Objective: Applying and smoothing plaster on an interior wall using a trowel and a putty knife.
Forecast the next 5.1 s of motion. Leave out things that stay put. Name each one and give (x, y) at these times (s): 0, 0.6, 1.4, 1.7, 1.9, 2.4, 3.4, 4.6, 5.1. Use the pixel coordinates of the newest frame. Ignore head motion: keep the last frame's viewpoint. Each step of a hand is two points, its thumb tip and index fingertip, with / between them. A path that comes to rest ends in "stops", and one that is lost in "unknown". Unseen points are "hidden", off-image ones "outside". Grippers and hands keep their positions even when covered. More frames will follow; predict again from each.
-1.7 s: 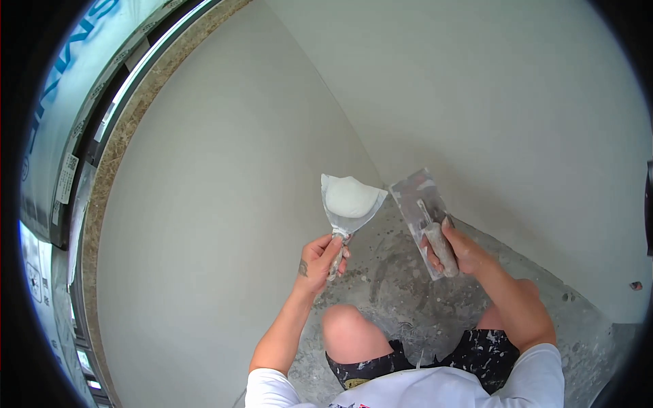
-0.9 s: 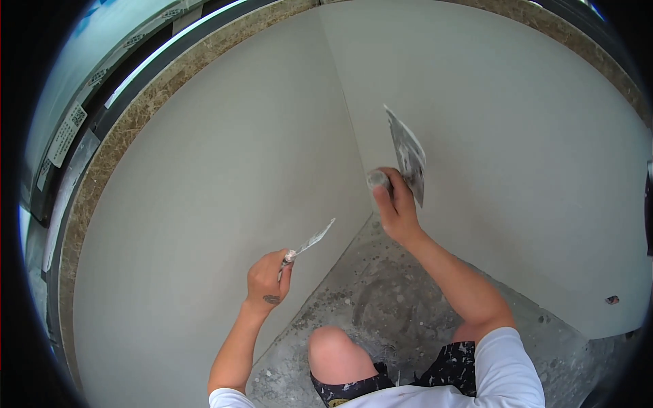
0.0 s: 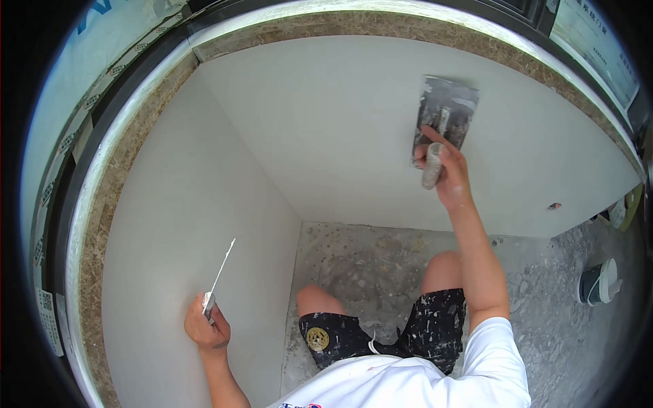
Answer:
triangular putty knife: (218, 275) (228, 272) (353, 284) (365, 271) (338, 265) (298, 212) (234, 293) (211, 291) (293, 271)
rectangular plastering trowel: (442, 126) (440, 206) (400, 208) (373, 238) (396, 250) (386, 238) (264, 138) (503, 123) (499, 172)
left hand: (208, 305)/(199, 294) (215, 297)/(205, 290) (337, 309)/(344, 312) (349, 303)/(356, 310) (324, 299)/(335, 302) (297, 250)/(306, 253) (217, 313)/(209, 306) (206, 318)/(198, 309) (285, 309)/(295, 305)
right hand: (440, 148)/(424, 132) (457, 224)/(464, 219) (405, 219)/(386, 199) (376, 246)/(380, 243) (396, 242)/(400, 240) (395, 234)/(394, 257) (232, 155)/(239, 157) (519, 133)/(488, 118) (509, 183)/(510, 179)

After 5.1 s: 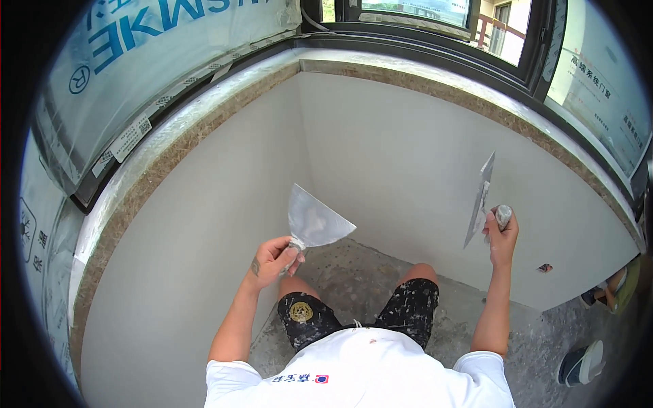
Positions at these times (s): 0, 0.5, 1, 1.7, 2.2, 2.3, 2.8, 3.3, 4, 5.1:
triangular putty knife: (312, 223) (376, 253) (339, 223) (305, 195) (313, 205) (313, 206) (314, 207) (312, 208) (323, 230) (307, 222)
rectangular plastering trowel: (483, 202) (393, 238) (393, 267) (360, 160) (347, 101) (350, 101) (350, 107) (431, 125) (358, 199) (355, 262)
left hand: (294, 248)/(301, 252) (357, 269)/(360, 281) (327, 242)/(323, 230) (290, 216)/(298, 222) (297, 226)/(307, 230) (297, 226)/(308, 232) (298, 228)/(308, 233) (295, 229)/(305, 235) (298, 243)/(309, 252) (294, 235)/(292, 224)
right hand: (489, 212)/(492, 210) (394, 238)/(396, 235) (401, 263)/(384, 267) (389, 168)/(392, 151) (369, 99)/(370, 93) (371, 99)/(372, 92) (359, 112)/(361, 104) (448, 142)/(454, 133) (383, 197)/(371, 199) (359, 245)/(341, 249)

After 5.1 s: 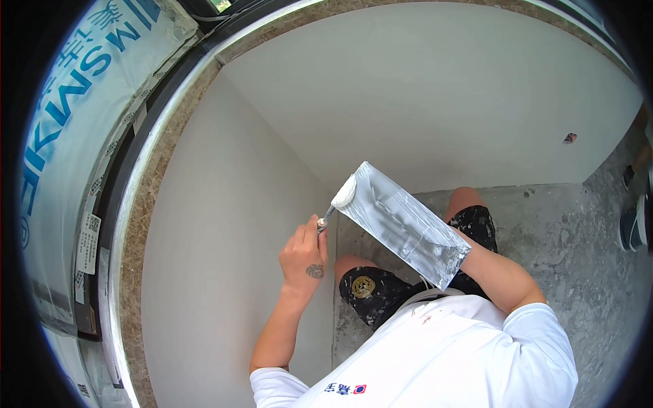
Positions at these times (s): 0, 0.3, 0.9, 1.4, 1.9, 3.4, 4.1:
triangular putty knife: (331, 209) (303, 191) (295, 194) (289, 204) (318, 215) (352, 220) (359, 221)
rectangular plastering trowel: (402, 223) (402, 166) (400, 42) (534, 42) (402, 170) (272, 111) (269, 105)
left hand: (325, 231)/(315, 220) (298, 215)/(310, 216) (288, 221)/(302, 219) (284, 227)/(298, 227) (301, 236)/(316, 242) (334, 235)/(344, 242) (341, 237)/(347, 244)
right hand: (397, 204)/(380, 217) (431, 141)/(422, 158) (394, 59)/(410, 45) (547, 55)/(556, 45) (412, 174)/(421, 177) (250, 112)/(266, 130) (248, 107)/(260, 125)

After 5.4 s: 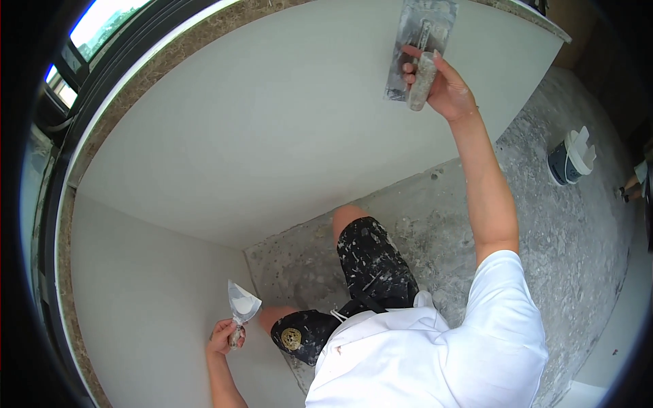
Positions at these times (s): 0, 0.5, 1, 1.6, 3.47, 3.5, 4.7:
triangular putty knife: (243, 307) (245, 288) (341, 246) (213, 301) (250, 311) (249, 312) (285, 290)
rectangular plastering trowel: (421, 53) (441, 120) (353, 221) (160, 195) (284, 244) (283, 242) (261, 224)
left hand: (233, 323)/(243, 326) (241, 309)/(251, 309) (328, 275)/(342, 277) (213, 327)/(227, 322) (261, 334)/(273, 325) (261, 335)/(272, 326) (292, 316)/(302, 319)
right hand: (437, 53)/(406, 52) (456, 134)/(462, 129) (355, 220)/(358, 214) (162, 235)/(180, 201) (294, 252)/(303, 264) (291, 255)/(300, 263) (261, 238)/(260, 224)

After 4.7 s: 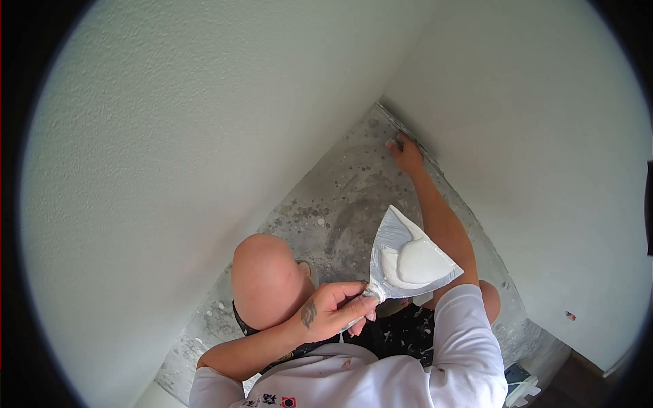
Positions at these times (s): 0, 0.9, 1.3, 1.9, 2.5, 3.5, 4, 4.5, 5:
triangular putty knife: (403, 265) (406, 262) (411, 263) (399, 259) (409, 279) (382, 273) (389, 280) (393, 273) (398, 271)
rectangular plastering trowel: (405, 134) (411, 130) (409, 143) (514, 276) (504, 290) (406, 141) (407, 144) (430, 121) outside
left hand: (369, 303)/(370, 316) (372, 302)/(372, 314) (375, 303)/(374, 317) (372, 292)/(368, 281) (365, 288)/(371, 271) (349, 309)/(350, 316) (355, 313)/(356, 319) (355, 308)/(357, 315) (361, 304)/(361, 314)
right hand: (388, 143)/(401, 131) (394, 141)/(406, 129) (391, 150)/(402, 140) (496, 310)/(502, 277) (490, 293)/(499, 277) (388, 149)/(399, 136) (386, 154)/(396, 145) (409, 134)/(423, 121) (534, 0)/(528, 10)

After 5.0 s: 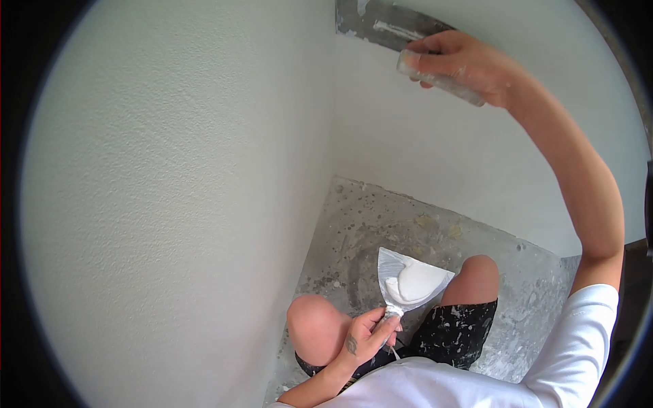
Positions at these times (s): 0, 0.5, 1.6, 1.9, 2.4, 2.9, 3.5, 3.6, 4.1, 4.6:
triangular putty knife: (407, 285) (403, 288) (363, 262) (362, 266) (338, 261) (374, 241) (449, 205) (449, 204) (467, 299) (253, 210)
rectangular plastering trowel: (413, 36) (428, 100) outside (379, 27) (419, 138) (521, 265) (528, 265) (488, 268) (473, 315) (446, 247)
left hand: (394, 319)/(398, 327) (389, 321)/(392, 326) (349, 305)/(369, 297) (350, 312)/(370, 303) (336, 308)/(353, 298) (365, 288)/(371, 282) (433, 245)/(429, 240) (432, 246)/(427, 239) (427, 274)/(459, 259) (255, 252)/(249, 246)
right hand: (407, 63)/(407, 60) (468, 130)/(464, 110) outside (363, 33)/(351, 60) (413, 173)/(402, 174) (523, 283)/(519, 278) (529, 311)/(497, 302) (485, 317)/(477, 290) (457, 312)/(454, 289) (438, 258)/(441, 248)

